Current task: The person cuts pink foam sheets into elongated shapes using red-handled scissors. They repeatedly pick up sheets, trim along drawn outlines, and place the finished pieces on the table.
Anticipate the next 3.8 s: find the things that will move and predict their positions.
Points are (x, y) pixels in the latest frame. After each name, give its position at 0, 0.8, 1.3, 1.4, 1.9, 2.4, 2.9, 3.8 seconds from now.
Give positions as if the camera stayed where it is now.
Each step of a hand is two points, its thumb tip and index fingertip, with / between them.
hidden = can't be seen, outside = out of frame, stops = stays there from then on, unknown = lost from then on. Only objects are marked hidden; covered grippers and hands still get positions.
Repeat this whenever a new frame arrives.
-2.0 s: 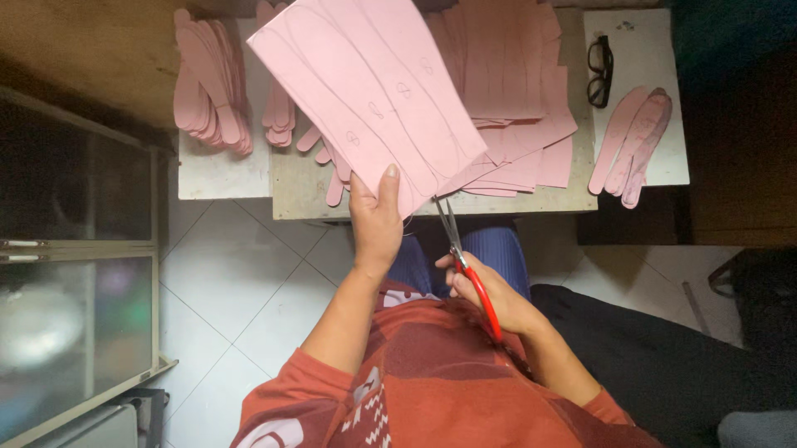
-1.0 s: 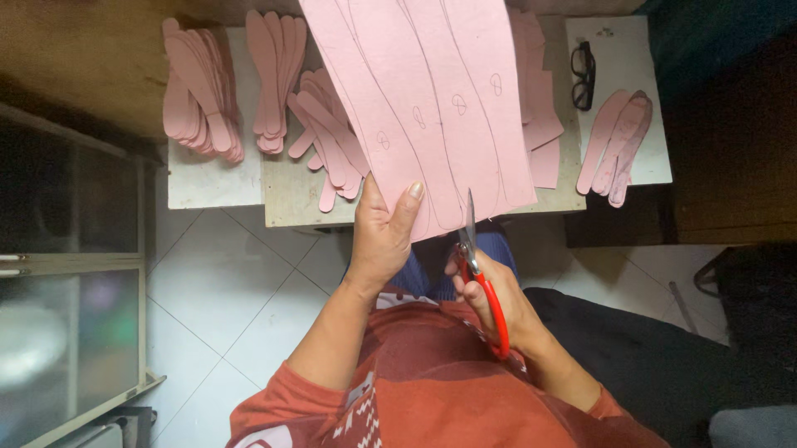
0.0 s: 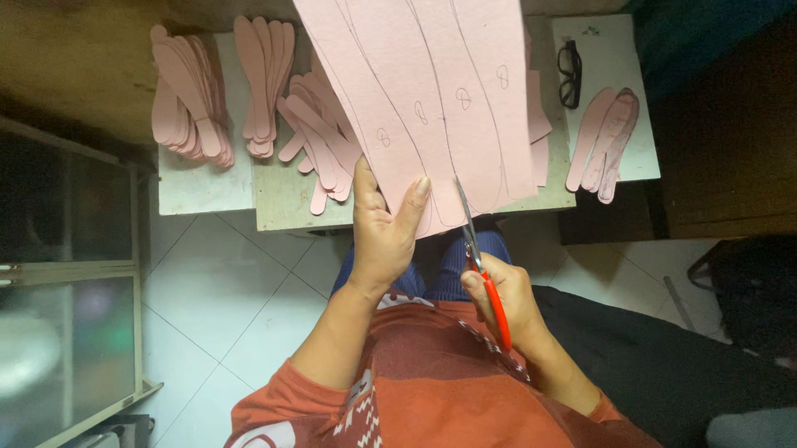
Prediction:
pink foam sheet with drawn outlines: (428, 106) (457, 127) (424, 128) (426, 133) (446, 143) (447, 145) (449, 146) (462, 156)
left hand: (424, 182)/(397, 145) (444, 193)/(428, 159) (423, 191)/(410, 160) (425, 193)/(412, 162) (437, 204)/(425, 172) (436, 206)/(425, 175) (441, 206)/(429, 177) (447, 202)/(439, 177)
right hand: (463, 273)/(469, 289) (469, 267)/(482, 291) (471, 290)/(459, 295) (469, 293)/(457, 296) (471, 281)/(460, 292) (470, 284)/(453, 291) (470, 277)/(471, 296) (478, 270)/(480, 288)

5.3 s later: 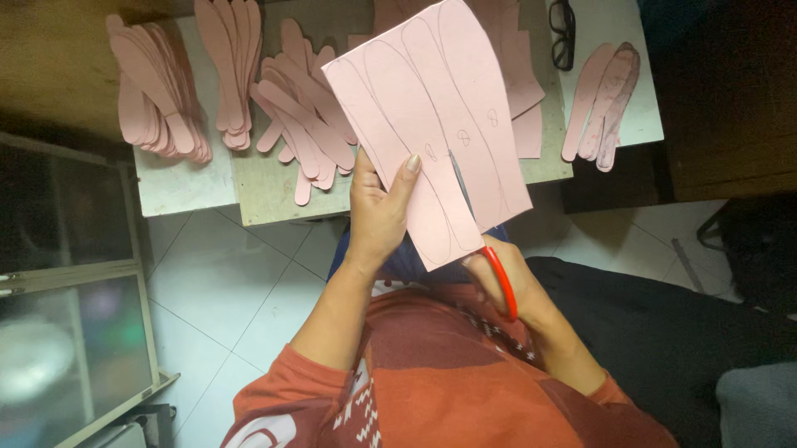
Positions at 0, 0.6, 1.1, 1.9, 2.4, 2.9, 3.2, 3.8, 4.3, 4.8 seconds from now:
red-handled scissors: (482, 236) (482, 232) (484, 233) (481, 229) (485, 229) (489, 226) (490, 224) (483, 229) (475, 221) (477, 199)
pink foam sheet with drawn outlines: (431, 134) (446, 158) (447, 156) (447, 175) (455, 189) (456, 207) (455, 207) (437, 215) (430, 226) (424, 223)
left hand: (414, 162)/(401, 133) (430, 188)/(420, 162) (430, 186)/(422, 162) (430, 168)/(419, 149) (439, 178)/(429, 161) (447, 191)/(438, 172) (448, 192)/(440, 175) (429, 170)/(425, 158) (434, 178)/(429, 166) (438, 172)/(435, 161)
right hand: (469, 257)/(467, 264) (483, 239)/(465, 257) (485, 238)/(469, 270) (480, 235)/(468, 253) (485, 234)/(481, 264) (488, 232)/(481, 260) (488, 231)/(483, 261) (484, 233)/(478, 265) (476, 223)/(470, 255) (475, 205)/(471, 234)

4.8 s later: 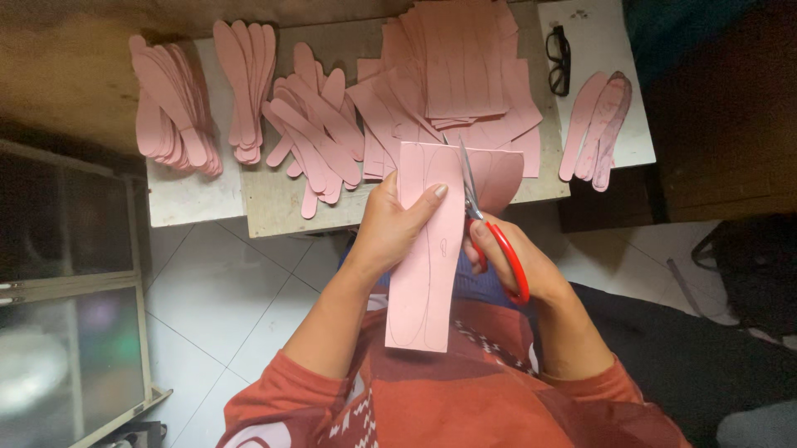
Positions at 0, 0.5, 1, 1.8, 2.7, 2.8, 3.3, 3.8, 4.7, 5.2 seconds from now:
red-handled scissors: (478, 217) (469, 186) (465, 105) (469, 241) (475, 252) (475, 253) (484, 255) (501, 227) (492, 235) (476, 249)
pink foam sheet with drawn outlines: (427, 239) (417, 211) (414, 156) (405, 272) (408, 279) (405, 279) (404, 284) (402, 213) (384, 194) (374, 155)
left hand: (441, 190)/(438, 179) (435, 160)/(433, 148) (419, 99)/(419, 93) (423, 209)/(433, 191) (425, 216)/(435, 201) (426, 218)/(435, 203) (436, 228)/(449, 209) (446, 236)/(452, 204) (434, 205)/(442, 197) (414, 188)/(412, 172)
right hand: (476, 222)/(472, 251) (472, 186)/(464, 219) (456, 100)/(452, 143) (460, 258)/(450, 244) (470, 266)/(469, 281) (472, 269)/(469, 278) (484, 275)/(468, 274) (508, 232)/(475, 253) (505, 249)/(464, 256) (486, 262)/(460, 279)

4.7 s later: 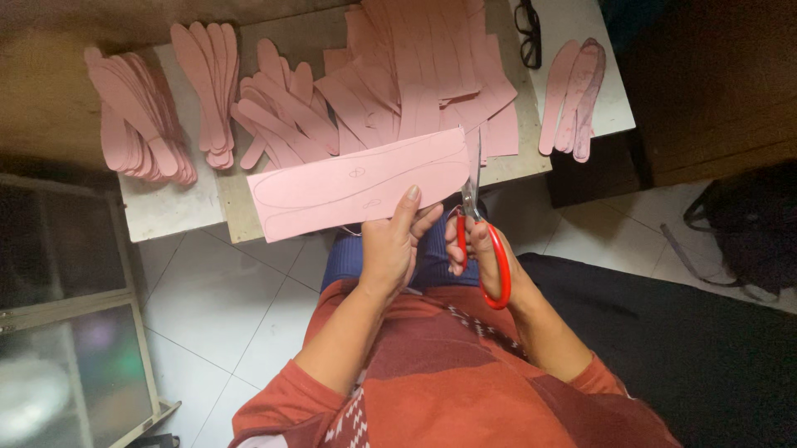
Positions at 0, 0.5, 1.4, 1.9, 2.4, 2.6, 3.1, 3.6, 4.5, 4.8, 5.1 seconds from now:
red-handled scissors: (474, 217) (459, 233) (464, 238) (473, 250) (469, 244) (465, 241) (467, 240) (458, 248) (466, 244) stops
pink foam sheet with drawn outlines: (361, 185) (345, 147) (348, 133) (364, 125) (375, 110) (400, 117) (402, 114) (388, 101) (430, 133) stops
left hand: (412, 192)/(420, 183) (390, 177)/(386, 160) (420, 190)/(418, 175) (421, 198)/(420, 178) (413, 178)/(403, 159) (425, 188)/(417, 168) (425, 183)/(418, 162) (403, 167)/(391, 139) (432, 201)/(425, 172) (432, 200)/(424, 174) (412, 178)/(400, 149)
right hand: (487, 229)/(449, 241) (469, 244)/(447, 264) (466, 255)/(457, 263) (469, 258)/(484, 281) (464, 251)/(469, 275) (464, 247)/(456, 268) (469, 245)/(469, 273) (465, 256)/(449, 276) (467, 247)/(458, 272) (466, 247)/(462, 275) (461, 248)/(468, 273)

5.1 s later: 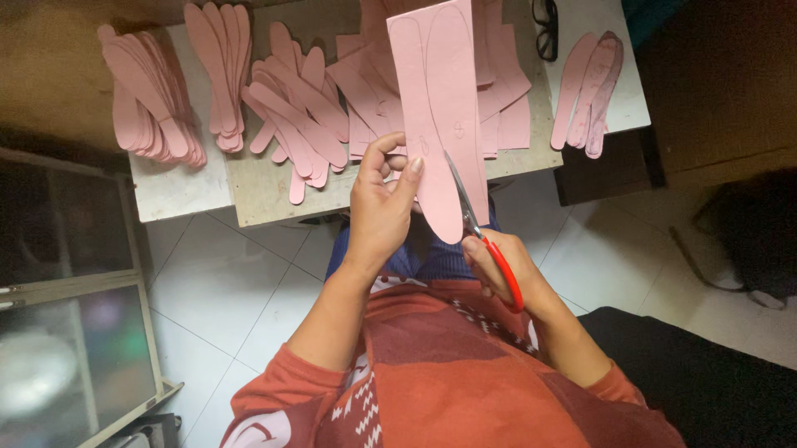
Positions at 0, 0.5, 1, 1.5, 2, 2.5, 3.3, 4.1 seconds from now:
pink foam sheet with drawn outlines: (438, 121) (450, 146) (456, 162) (452, 156) (456, 191) (454, 198) (458, 223) (457, 220)
left hand: (422, 166)/(412, 138) (425, 182)/(416, 155) (436, 191)/(427, 164) (436, 189)/(428, 163) (438, 182)/(431, 159) (439, 185)/(434, 164) (440, 182)/(436, 170) (434, 181)/(428, 167)
right hand: (467, 239)/(474, 265) (467, 253)/(460, 263) (468, 248)/(451, 235) (466, 239)/(462, 244) (467, 251)/(459, 238) (462, 252)/(454, 237) (465, 260)/(455, 251) (466, 260)/(463, 252)

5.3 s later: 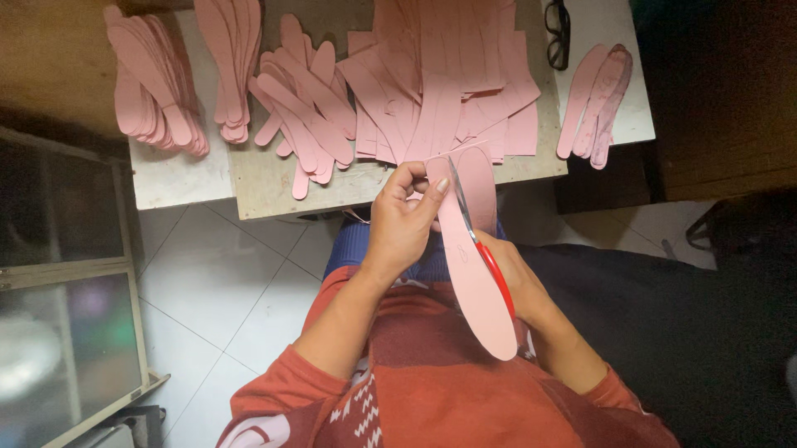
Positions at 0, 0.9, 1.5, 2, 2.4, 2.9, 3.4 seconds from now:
red-handled scissors: (474, 239) (474, 236) (480, 225) (487, 228) (483, 226) (480, 231) (478, 245)
pink foam sheet with drawn outlines: (466, 255) (463, 251) (473, 277) (470, 284) (464, 289) (430, 294) (367, 276)
left hand: (444, 183)/(440, 174) (440, 176)/(434, 169) (457, 183)/(454, 187) (467, 181)/(465, 183) (467, 185)/(461, 188) (459, 191)/(456, 186) (436, 201)/(439, 201)
right hand: (456, 273)/(445, 228) (459, 256)/(457, 240) (468, 242)/(461, 224) (476, 242)/(472, 238) (475, 238)/(466, 231) (469, 245)/(472, 258) (474, 257)/(481, 276)

